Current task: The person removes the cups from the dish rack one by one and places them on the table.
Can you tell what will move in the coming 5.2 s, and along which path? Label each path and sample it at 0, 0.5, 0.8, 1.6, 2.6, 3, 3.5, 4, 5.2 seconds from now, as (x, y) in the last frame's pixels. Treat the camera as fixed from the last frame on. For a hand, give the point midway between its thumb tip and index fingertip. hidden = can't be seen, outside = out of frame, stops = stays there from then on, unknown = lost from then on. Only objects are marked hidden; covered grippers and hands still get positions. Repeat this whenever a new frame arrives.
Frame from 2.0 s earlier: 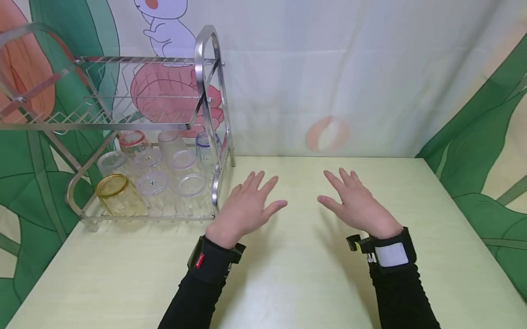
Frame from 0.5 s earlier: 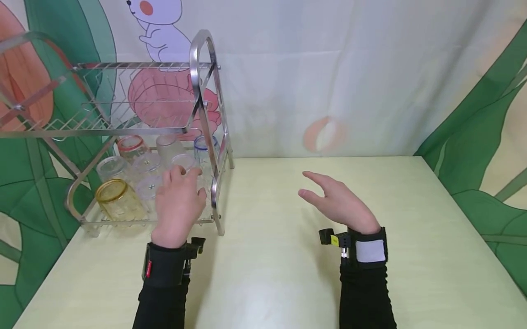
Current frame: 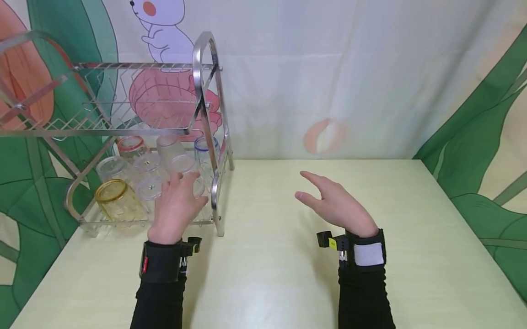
clear glass cup: (194, 197) (195, 196) (194, 196) (185, 194) (209, 192) (229, 190) (233, 188) (244, 184) (274, 171)
left hand: (204, 183) (203, 184) (196, 183) (181, 175) (197, 176) (212, 174) (220, 177) (225, 174) (195, 173)

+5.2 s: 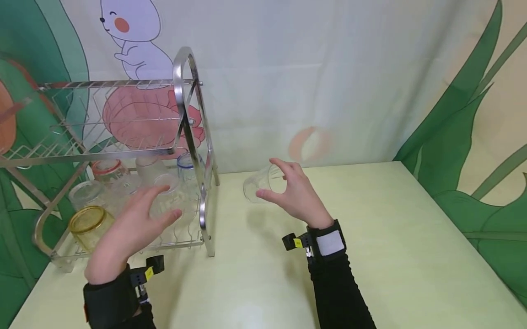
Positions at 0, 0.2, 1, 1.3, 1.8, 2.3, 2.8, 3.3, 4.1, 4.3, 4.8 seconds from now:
clear glass cup: (263, 184) (266, 183) (274, 183) (277, 184) (275, 185) (272, 181) stops
clear ribbed glass cup: (140, 219) (140, 219) (140, 219) (140, 219) (152, 217) (152, 216) (150, 216) (150, 216) (150, 216) (149, 216) (145, 217)
left hand: (180, 193) (173, 195) (158, 199) (157, 199) stops
right hand: (257, 175) (260, 174) (261, 176) (263, 174) (261, 175) (258, 171) (256, 170) (251, 170) (248, 166) stops

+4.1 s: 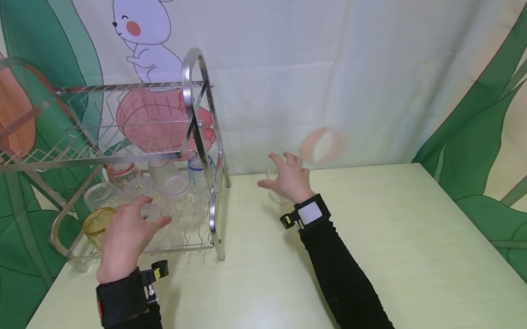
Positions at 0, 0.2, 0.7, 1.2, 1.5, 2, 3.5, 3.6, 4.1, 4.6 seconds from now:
clear ribbed glass cup: (158, 221) (157, 221) (156, 220) (155, 222) (161, 220) (168, 217) (242, 199) (250, 199) (270, 196) (277, 199)
left hand: (166, 204) (167, 204) (164, 202) (162, 197) (164, 196) (162, 194) (223, 193) (229, 193) (247, 194) (255, 195)
right hand: (259, 168) (256, 167) (259, 167) (269, 174) (271, 180) (270, 181) (266, 193) (267, 190) (280, 184) (282, 187)

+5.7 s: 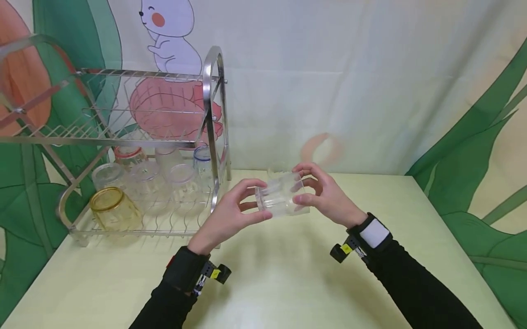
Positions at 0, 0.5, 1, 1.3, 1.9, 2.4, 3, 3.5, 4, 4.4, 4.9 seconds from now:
clear ribbed glass cup: (282, 196) (285, 193) (295, 202) (300, 204) (312, 197) (314, 190) (315, 186) (316, 183) (312, 182) stops
yellow glass cup: (116, 211) (116, 211) (116, 211) (116, 211) (116, 211) (116, 211) (116, 211) (128, 210) (130, 207) stops
left hand: (263, 195) (264, 194) (252, 202) (238, 206) (199, 202) (173, 200) (143, 194) (140, 196) stops
right hand: (282, 182) (283, 181) (288, 189) (291, 190) (297, 184) (298, 179) (297, 174) (296, 172) (293, 174) stops

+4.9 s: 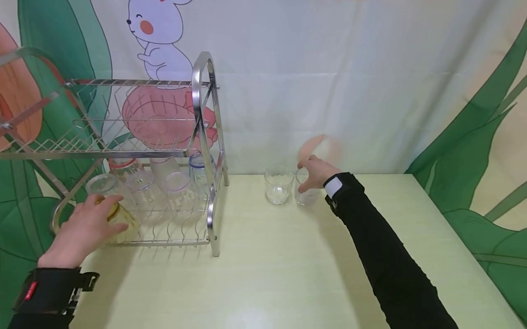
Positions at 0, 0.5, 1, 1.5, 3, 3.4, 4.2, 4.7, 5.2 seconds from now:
yellow glass cup: (121, 222) (118, 223) (123, 223) (143, 219) (212, 204) (223, 198) (256, 192) (262, 191) (270, 186)
left hand: (134, 207) (134, 207) (136, 204) (153, 197) (200, 189) (210, 187) (241, 186) (247, 185) (247, 184)
right hand: (289, 177) (288, 177) (286, 173) (284, 175) (265, 189) (255, 194) (262, 187) (267, 185) (274, 182)

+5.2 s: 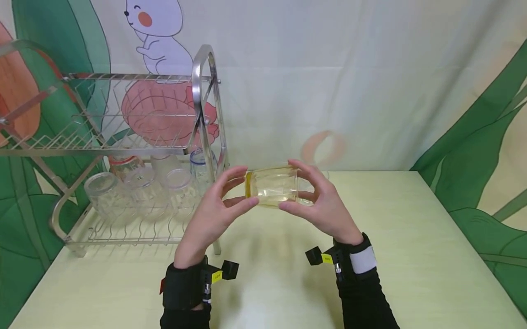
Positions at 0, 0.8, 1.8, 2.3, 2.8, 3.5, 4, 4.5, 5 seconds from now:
yellow glass cup: (273, 186) (297, 176) (340, 162) (358, 166) (355, 176) (342, 184) stops
left hand: (248, 181) (189, 170) (186, 174) (191, 178) stops
right hand: (276, 180) (299, 171) (335, 157) (343, 158) (340, 166) (326, 172) (321, 171) stops

